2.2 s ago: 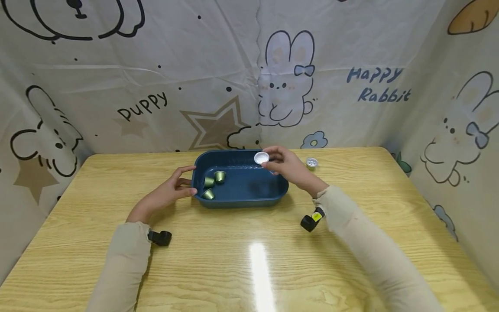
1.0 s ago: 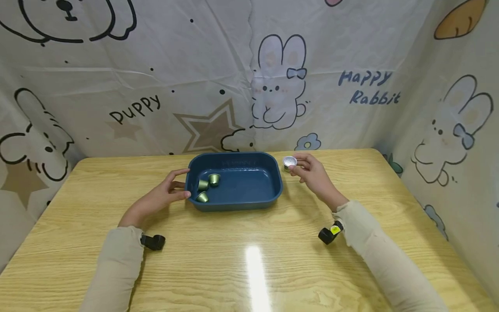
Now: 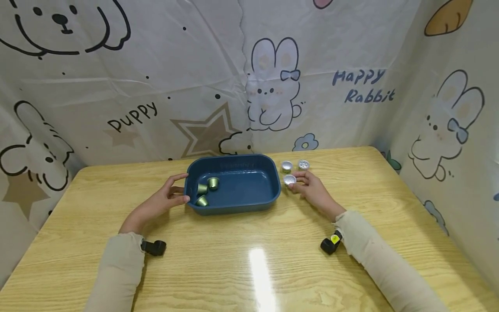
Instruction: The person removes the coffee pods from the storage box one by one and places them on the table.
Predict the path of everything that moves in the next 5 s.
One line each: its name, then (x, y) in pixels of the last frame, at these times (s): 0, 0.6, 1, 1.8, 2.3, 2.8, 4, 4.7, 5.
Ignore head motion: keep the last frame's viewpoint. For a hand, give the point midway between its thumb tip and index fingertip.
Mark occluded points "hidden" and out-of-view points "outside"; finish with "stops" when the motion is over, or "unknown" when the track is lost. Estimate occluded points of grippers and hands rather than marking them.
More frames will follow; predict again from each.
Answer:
right hand: (289, 178) (291, 178) (291, 178) (290, 178) (292, 177) (299, 172) (246, 157) (212, 175) (207, 181)

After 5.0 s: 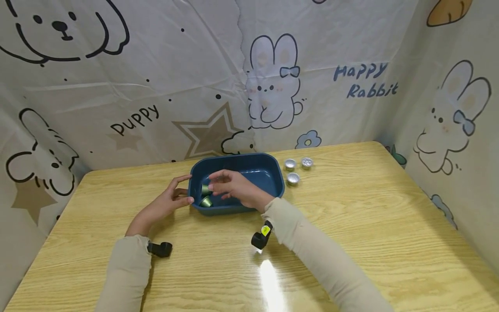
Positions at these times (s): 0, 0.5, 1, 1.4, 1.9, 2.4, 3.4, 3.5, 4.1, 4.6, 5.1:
green coffee pod with silver lid: (207, 202) (207, 202) (207, 202) (205, 202) (206, 202) (208, 203) (206, 195) (206, 193) (212, 183) (220, 178) (239, 181)
right hand: (210, 181) (207, 189) (204, 195) (203, 199) (204, 200) (208, 203) (206, 194) (205, 193) (210, 185) (218, 177) (236, 179)

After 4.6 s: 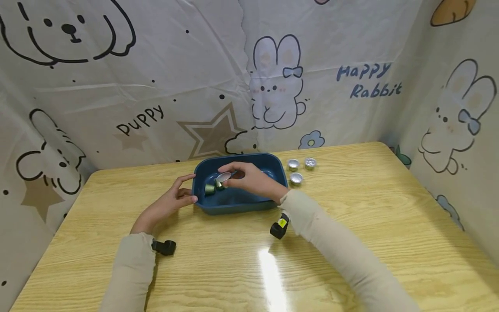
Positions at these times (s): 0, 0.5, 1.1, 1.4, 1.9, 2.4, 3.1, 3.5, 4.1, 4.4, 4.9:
green coffee pod with silver lid: (224, 178) (242, 180) (269, 175) (279, 173) (297, 171) (309, 174) (315, 178) stops
right hand: (222, 177) (239, 178) (264, 174) (275, 171) (292, 169) (304, 171) (310, 176) stops

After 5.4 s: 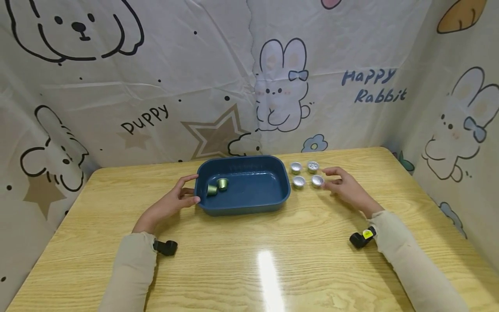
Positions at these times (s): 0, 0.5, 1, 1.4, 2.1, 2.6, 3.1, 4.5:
right hand: (320, 176) (321, 167) (306, 155) (282, 154) (235, 165) (217, 169) (211, 175) (209, 193)

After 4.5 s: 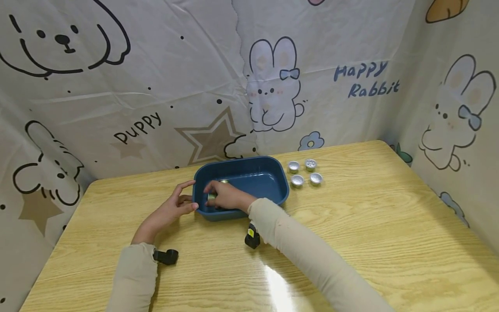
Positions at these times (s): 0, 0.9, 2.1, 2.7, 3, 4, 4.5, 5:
green coffee pod with silver lid: (211, 198) (210, 200) (205, 192) (222, 183) (236, 180) (291, 179) (302, 184) (303, 194)
right hand: (206, 197) (206, 199) (204, 190) (221, 182) (235, 179) (288, 176) (299, 182) (301, 192)

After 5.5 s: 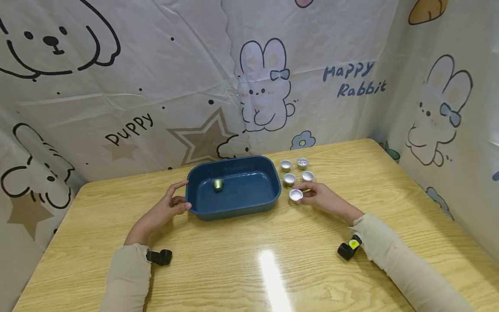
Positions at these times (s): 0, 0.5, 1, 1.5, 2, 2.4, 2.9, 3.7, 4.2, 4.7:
right hand: (294, 194) (293, 195) (301, 189) (309, 176) (299, 162) (275, 152) (241, 148) (222, 153) (215, 165) (211, 170)

